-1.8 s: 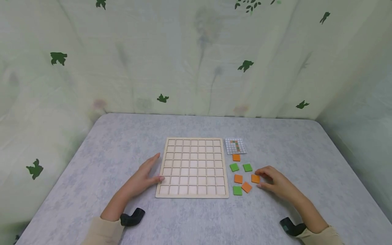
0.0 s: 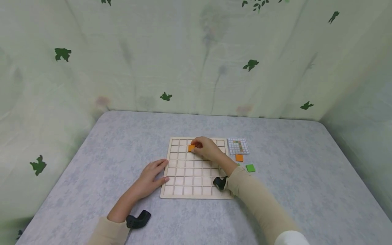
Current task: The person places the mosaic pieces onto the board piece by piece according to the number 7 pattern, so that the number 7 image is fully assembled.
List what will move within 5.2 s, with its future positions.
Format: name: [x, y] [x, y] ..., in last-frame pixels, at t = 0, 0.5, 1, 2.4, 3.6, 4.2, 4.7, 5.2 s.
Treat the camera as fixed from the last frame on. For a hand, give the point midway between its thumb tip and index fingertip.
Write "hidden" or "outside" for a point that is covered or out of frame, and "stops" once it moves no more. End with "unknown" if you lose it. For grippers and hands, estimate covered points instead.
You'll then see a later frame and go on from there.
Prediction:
green square tile: [251, 168] [251, 168] hidden [244, 157] [200, 146] [198, 149] stops
right hand: [185, 148] [185, 148] [209, 143] [238, 157] [194, 146] [194, 145] [216, 144] [232, 155]

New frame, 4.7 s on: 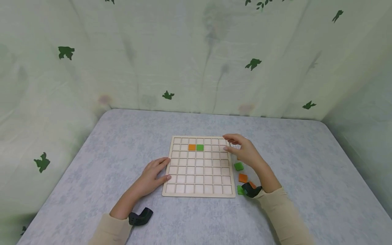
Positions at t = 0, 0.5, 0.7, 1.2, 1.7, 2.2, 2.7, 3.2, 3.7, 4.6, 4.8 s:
orange square tile: [241, 157] [241, 157] [241, 157] [240, 152] [219, 140] [209, 146] stops
green square tile: [239, 166] [239, 166] [239, 166] [239, 166] [239, 166] [239, 166] [239, 166] [239, 166] [239, 166] [232, 154] [223, 146]
right hand: [218, 142] [233, 154] [234, 156] [233, 152] [212, 140] [203, 145] [201, 146] [213, 143] [230, 161] [224, 154] [215, 147]

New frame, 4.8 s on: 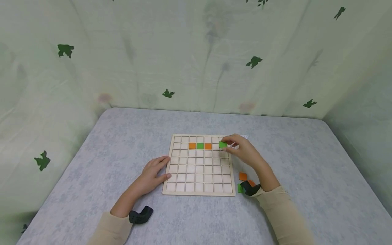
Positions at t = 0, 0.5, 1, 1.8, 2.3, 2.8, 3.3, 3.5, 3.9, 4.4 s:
green square tile: [223, 145] [208, 151] stops
orange square tile: [243, 176] [243, 176] [243, 176] [243, 176] [243, 177] [240, 171] [217, 160] [211, 161] [208, 161] [208, 161]
right hand: [216, 146] [202, 150] [201, 153] [225, 156] [234, 176] [231, 171] [209, 161] [204, 161] [201, 161] [207, 158]

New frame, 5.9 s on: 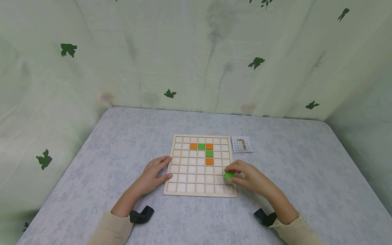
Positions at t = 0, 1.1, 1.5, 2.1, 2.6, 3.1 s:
green square tile: [229, 176] [209, 170] stops
orange square tile: [252, 188] [252, 188] [252, 188] [252, 187] [242, 175] [214, 176]
right hand: [221, 177] [203, 168] [224, 169] [244, 189] [233, 177] [206, 177]

